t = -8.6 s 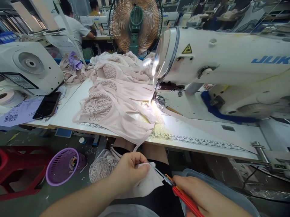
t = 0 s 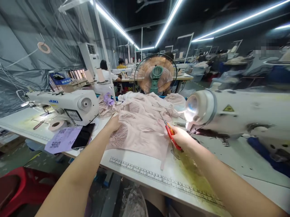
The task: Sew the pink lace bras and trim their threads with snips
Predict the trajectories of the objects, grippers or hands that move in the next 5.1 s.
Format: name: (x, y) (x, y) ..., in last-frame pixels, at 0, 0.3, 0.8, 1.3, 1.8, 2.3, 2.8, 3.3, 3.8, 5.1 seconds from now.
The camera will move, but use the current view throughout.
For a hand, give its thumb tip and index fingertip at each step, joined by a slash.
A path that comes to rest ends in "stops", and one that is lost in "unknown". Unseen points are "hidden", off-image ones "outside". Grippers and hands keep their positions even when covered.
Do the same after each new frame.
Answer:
red and orange scissors: hidden (208, 157) outside (247, 214) outside outside outside outside outside outside
pink lace bra: (138, 134) (142, 147) (161, 212) outside outside outside outside outside outside outside
left hand: (124, 119)/(122, 116) (114, 125)/(113, 125) outside outside outside outside outside outside outside outside

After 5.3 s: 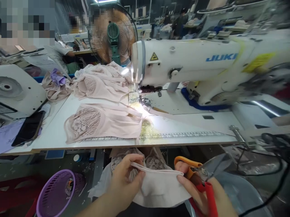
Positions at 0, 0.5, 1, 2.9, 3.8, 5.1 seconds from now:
red and orange scissors: (203, 178) (176, 198) (188, 194) (199, 173) (189, 197) (203, 209)
pink lace bra: (154, 187) (151, 175) (154, 183) (154, 191) (158, 186) (156, 188)
left hand: (140, 171)/(141, 159) (158, 193)/(162, 195) (157, 178)/(151, 184) (143, 171)/(135, 150) (162, 186)/(156, 194) (172, 187)/(161, 190)
right hand: (178, 172)/(178, 174) (162, 190)/(166, 197) (169, 186)/(172, 194) (176, 178)/(175, 178) (172, 193)/(175, 194) outside

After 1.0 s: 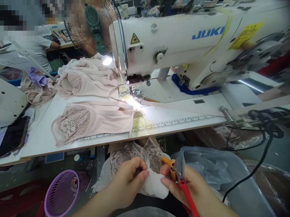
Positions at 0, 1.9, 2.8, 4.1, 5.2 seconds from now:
red and orange scissors: (180, 180) (190, 158) (181, 182) (195, 190) (193, 190)
pink lace bra: (147, 175) (144, 186) (154, 176) (150, 180) (153, 175)
left hand: (150, 169)/(145, 175) (135, 165)/(126, 146) (156, 176)/(151, 185) (165, 175)/(155, 180) (168, 183)/(158, 182)
right hand: (162, 175)/(165, 182) (169, 166)/(168, 166) (165, 181)/(168, 181) outside/(208, 207) outside/(198, 200)

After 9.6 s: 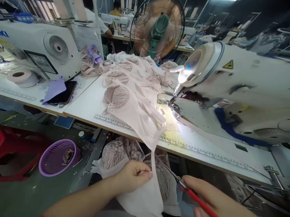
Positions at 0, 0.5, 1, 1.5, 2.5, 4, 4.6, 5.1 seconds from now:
red and orange scissors: (186, 188) (175, 175) (189, 188) (190, 199) (188, 201) (203, 212) (208, 212) outside
pink lace bra: (140, 193) (133, 194) (163, 191) (172, 189) (163, 188) (179, 190) stops
left hand: (154, 176)/(150, 183) (146, 176)/(142, 184) (158, 180)/(159, 180) (162, 178)/(163, 185) (161, 178)/(157, 179) (180, 186)/(175, 191) (182, 189)/(171, 190) (192, 191)/(170, 187)
right hand: (187, 208)/(187, 202) (169, 193)/(184, 180) (177, 195)/(170, 191) (177, 193)/(188, 197) (177, 207)/(173, 192) (188, 201)/(193, 204) outside outside

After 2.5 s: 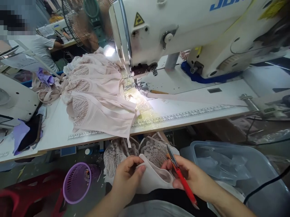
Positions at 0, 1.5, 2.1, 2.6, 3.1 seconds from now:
red and orange scissors: (178, 172) (181, 181) (186, 178) (192, 186) (194, 185)
pink lace bra: (149, 175) (152, 173) (154, 172) (153, 174) (152, 174)
left hand: (145, 166)/(143, 168) (155, 167)/(153, 174) (156, 170)/(152, 174) (162, 169)/(151, 172) (165, 170)/(152, 172)
right hand: (169, 184)/(164, 170) (167, 177)/(172, 178) (179, 189)/(187, 183) (199, 214)/(204, 198) (191, 196)/(208, 195)

